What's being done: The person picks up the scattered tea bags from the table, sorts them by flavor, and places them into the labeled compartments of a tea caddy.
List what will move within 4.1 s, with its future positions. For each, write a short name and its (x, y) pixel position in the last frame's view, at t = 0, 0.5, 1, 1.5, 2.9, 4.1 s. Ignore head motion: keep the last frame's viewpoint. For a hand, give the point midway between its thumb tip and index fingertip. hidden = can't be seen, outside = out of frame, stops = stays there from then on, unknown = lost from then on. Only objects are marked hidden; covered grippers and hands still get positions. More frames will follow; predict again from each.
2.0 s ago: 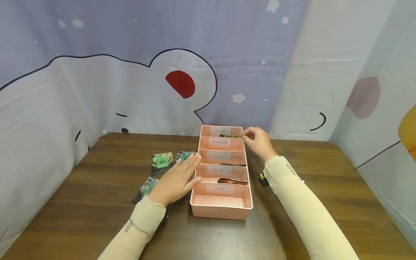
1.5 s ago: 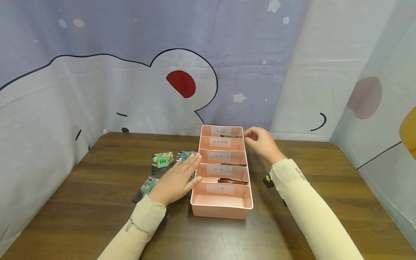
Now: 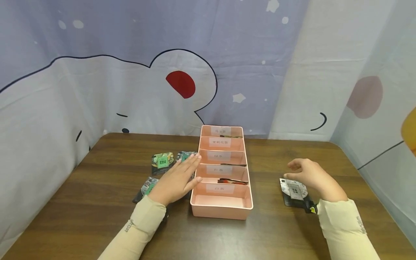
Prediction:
white and black tea bag: (294, 192) (294, 192) (294, 192) (294, 194) (278, 169) (263, 154)
right hand: (282, 171) (290, 182) (291, 185) (295, 184) (281, 159) (272, 147)

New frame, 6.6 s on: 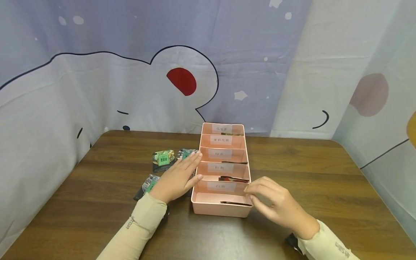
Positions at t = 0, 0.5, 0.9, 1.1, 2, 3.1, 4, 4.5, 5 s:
right hand: (245, 192) (251, 169) (248, 162) (246, 163) (245, 164) unknown

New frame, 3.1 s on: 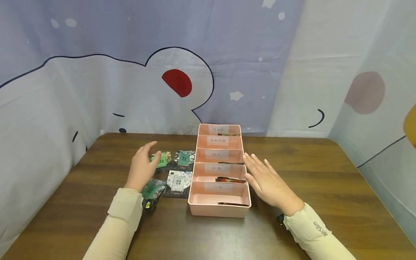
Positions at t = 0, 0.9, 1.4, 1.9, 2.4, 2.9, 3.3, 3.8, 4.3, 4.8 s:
green and yellow tea bag: (163, 160) (163, 160) (163, 161) (164, 160) (164, 161) (163, 161) (162, 157) (164, 147) (177, 133) (193, 123)
left hand: (157, 146) (151, 155) (153, 155) (159, 159) (161, 159) (156, 155) (153, 148) (155, 141) (168, 127) (183, 119)

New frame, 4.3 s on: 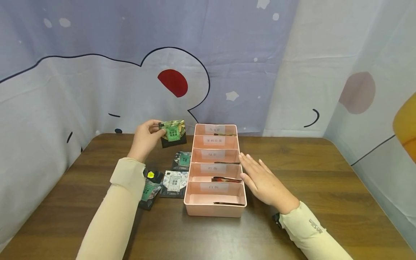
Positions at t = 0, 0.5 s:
green and yellow tea bag: (173, 134) (189, 123)
left hand: (164, 128) (179, 119)

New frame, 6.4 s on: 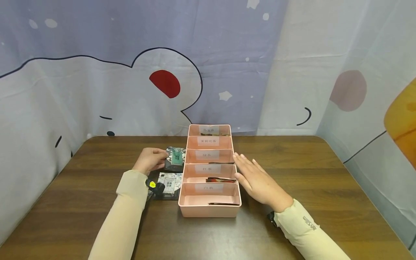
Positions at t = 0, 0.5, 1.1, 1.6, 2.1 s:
teal floral tea bag: (176, 157) (172, 153) (171, 141) (176, 135) (185, 130)
left hand: (167, 154) (161, 148) (159, 138) (163, 131) (173, 126)

